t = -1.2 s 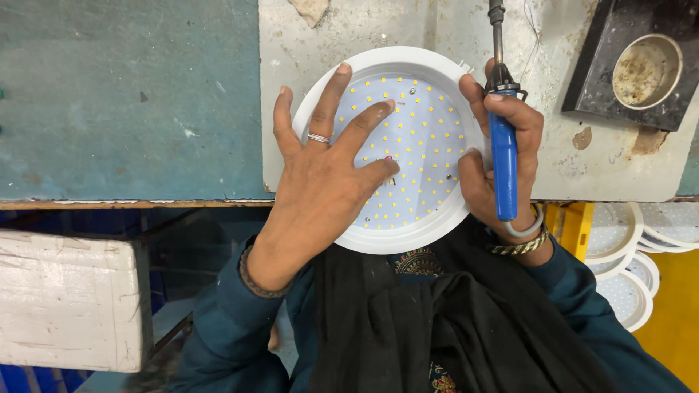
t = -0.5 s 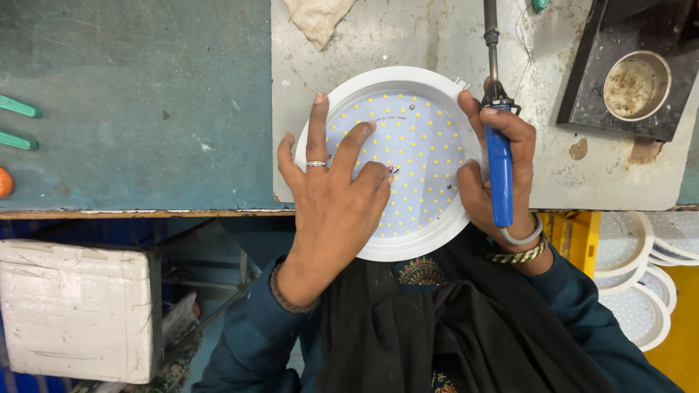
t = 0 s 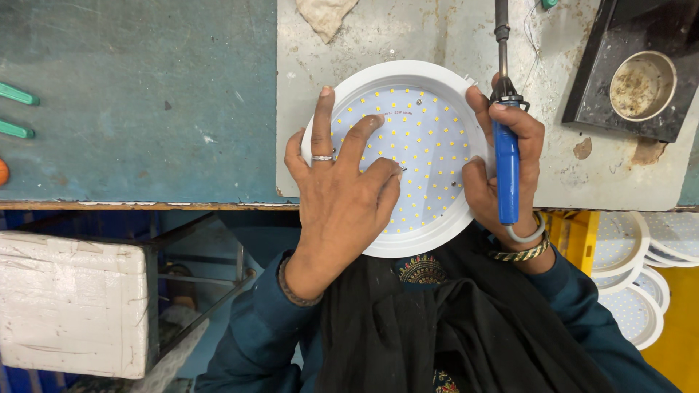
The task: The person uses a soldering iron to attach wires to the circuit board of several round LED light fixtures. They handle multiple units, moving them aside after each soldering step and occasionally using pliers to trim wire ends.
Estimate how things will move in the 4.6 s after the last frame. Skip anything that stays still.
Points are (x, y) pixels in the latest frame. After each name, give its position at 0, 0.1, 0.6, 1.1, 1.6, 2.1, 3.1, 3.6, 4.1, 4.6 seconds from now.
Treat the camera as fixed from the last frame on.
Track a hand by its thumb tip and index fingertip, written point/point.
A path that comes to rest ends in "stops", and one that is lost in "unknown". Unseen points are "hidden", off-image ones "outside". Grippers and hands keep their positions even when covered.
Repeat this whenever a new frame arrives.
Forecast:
round white LED light fixture: (400, 159) (400, 159) (400, 160) (399, 160) (399, 161) (400, 159) (395, 156) outside hidden hidden
blue-handled soldering iron: (505, 111) (505, 111) (537, 129) (583, 178) (552, 226) (541, 221) (583, 205) outside outside hidden
left hand: (395, 176)/(389, 175) (394, 176)/(387, 175) (389, 170)/(378, 177) (391, 180)/(381, 178) (389, 176)/(377, 178) (386, 176)/(375, 180) (374, 165)/(367, 150) outside outside (112, 10)/outside
right hand: (480, 163)/(493, 112) (480, 163)/(493, 112) (489, 169)/(529, 133) (584, 230)/(608, 176) (571, 231)/(552, 211) (550, 223)/(527, 204) (627, 214)/(626, 186) outside/(688, 168) outside unknown

